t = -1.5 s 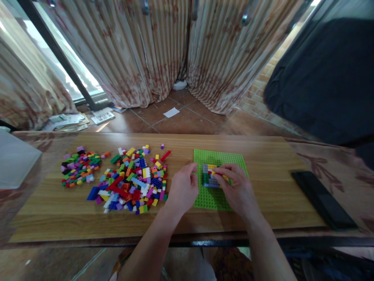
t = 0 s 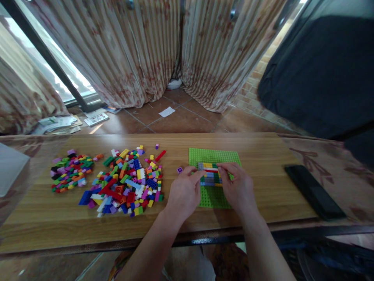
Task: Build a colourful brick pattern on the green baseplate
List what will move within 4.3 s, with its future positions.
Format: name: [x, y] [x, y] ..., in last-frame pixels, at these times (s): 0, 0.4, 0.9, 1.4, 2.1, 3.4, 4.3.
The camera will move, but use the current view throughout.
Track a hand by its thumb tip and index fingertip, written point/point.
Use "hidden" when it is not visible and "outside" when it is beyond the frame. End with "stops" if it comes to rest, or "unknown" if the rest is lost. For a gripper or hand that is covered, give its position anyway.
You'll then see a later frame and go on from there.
green baseplate: [216, 177] [216, 177] [216, 177] [216, 177] [216, 177] [199, 182] [201, 181]
light purple square brick: [180, 169] [180, 169] [180, 169] [180, 169] [180, 169] [174, 168] [189, 170]
left hand: [198, 180]/[207, 173] [199, 184]/[206, 175] [198, 185]/[205, 174] [202, 186]/[211, 174] [206, 186]/[212, 175] [176, 169]/[180, 162] [192, 171]/[193, 164]
right hand: [220, 168]/[215, 167] [220, 169]/[214, 169] [220, 169]/[214, 168] [222, 169]/[215, 169] [235, 165]/[229, 162] [209, 171]/[212, 165] [217, 165]/[211, 162]

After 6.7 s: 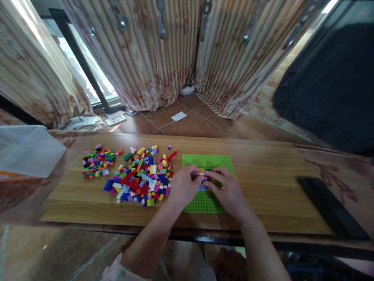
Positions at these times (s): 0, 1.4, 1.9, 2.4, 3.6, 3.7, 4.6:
left hand: [201, 176]/[202, 177] [184, 159]/[188, 165] [188, 158]/[191, 163] [192, 161]/[195, 165] [186, 164]/[193, 162] [187, 162]/[191, 161] [189, 163]/[194, 156]
right hand: [206, 181]/[203, 174] [239, 163]/[234, 163] [234, 162]/[230, 162] [233, 163]/[228, 163] [220, 166]/[217, 166] [225, 163]/[223, 161] [231, 166]/[217, 156]

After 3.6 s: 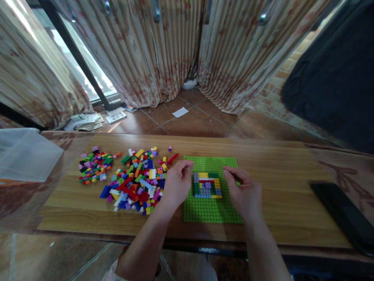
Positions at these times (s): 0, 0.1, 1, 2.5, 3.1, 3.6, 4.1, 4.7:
small green brick: hidden hidden hidden hidden [188, 183] [199, 186] [218, 181] [211, 185]
magenta brick: hidden hidden hidden [169, 199] [185, 183] [195, 188] [187, 178] [189, 178]
left hand: [188, 168]/[195, 165] [189, 166]/[193, 164] [191, 169]/[196, 158] [151, 163]/[158, 161] [189, 178]/[194, 184] [201, 182]/[203, 182] [191, 172]/[191, 178] [193, 173]/[193, 177]
right hand: [225, 171]/[222, 170] [231, 168]/[228, 165] [237, 172]/[221, 159] [172, 204]/[167, 199] [192, 189]/[192, 178] [198, 191]/[195, 185] [218, 182]/[217, 177] [209, 187]/[207, 182]

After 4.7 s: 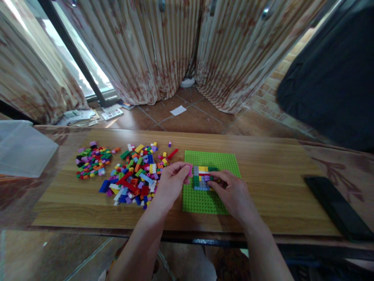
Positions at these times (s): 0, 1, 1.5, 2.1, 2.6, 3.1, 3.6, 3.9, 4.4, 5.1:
magenta brick: [190, 171] [191, 171] [192, 172] [193, 172] [177, 161] [147, 154] [137, 156] [139, 156] [138, 156] [149, 160]
left hand: [194, 166]/[194, 171] [194, 167]/[196, 172] [192, 172]/[198, 174] [192, 172]/[198, 170] [178, 161]/[180, 157] [148, 155]/[149, 151] [136, 151]/[140, 153] [138, 152]/[140, 154] [139, 152]/[141, 154] [149, 160]/[152, 156]
right hand: [210, 181]/[207, 176] [214, 177]/[210, 177] [213, 177]/[210, 178] [217, 174]/[213, 173] [213, 176]/[209, 173] [174, 188]/[170, 183] [167, 183]/[165, 178] [167, 182]/[162, 179] [161, 189]/[160, 186] [159, 202]/[155, 195]

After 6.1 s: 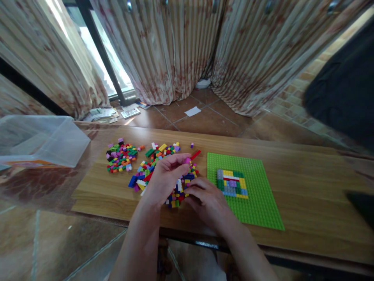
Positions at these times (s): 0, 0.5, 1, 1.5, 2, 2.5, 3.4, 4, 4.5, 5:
magenta brick: [188, 162] [201, 166] [224, 175] [236, 177] [236, 178] [235, 178] [234, 178] [235, 180] stops
left hand: [193, 166]/[193, 158] [205, 169]/[204, 161] [222, 177]/[231, 173] [230, 177]/[238, 179] [229, 177]/[239, 174] [228, 178]/[238, 174] [230, 177]/[238, 174] [231, 180]/[239, 179] [231, 179]/[238, 182] [215, 163]/[221, 160]
right hand: [188, 197]/[183, 196] [221, 182]/[216, 184] [251, 170]/[244, 171] [247, 174]/[239, 176] [244, 176]/[237, 178] [242, 177]/[235, 177] [241, 175]/[237, 179] [241, 177]/[237, 181] [241, 177]/[236, 182] [263, 169]/[257, 172]

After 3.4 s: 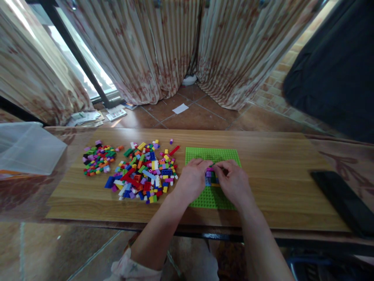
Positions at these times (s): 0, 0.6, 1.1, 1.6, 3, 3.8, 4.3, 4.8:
magenta brick: hidden hidden hidden hidden [171, 180] [176, 174] [187, 173] [193, 174]
tiny white brick: hidden hidden hidden hidden [170, 185] [180, 173] [192, 168] [223, 164]
left hand: [205, 169]/[214, 165] [206, 172]/[214, 170] [206, 171]/[213, 172] [189, 157]/[195, 153] [142, 146]/[143, 142] [168, 153]/[170, 150] [191, 167]/[193, 166] [199, 168]/[201, 169]
right hand: [215, 166]/[213, 170] [216, 168]/[213, 172] [215, 168]/[212, 174] [233, 158]/[230, 161] [173, 186]/[170, 185] [182, 175]/[176, 173] [192, 171]/[189, 168] [223, 165]/[222, 165]

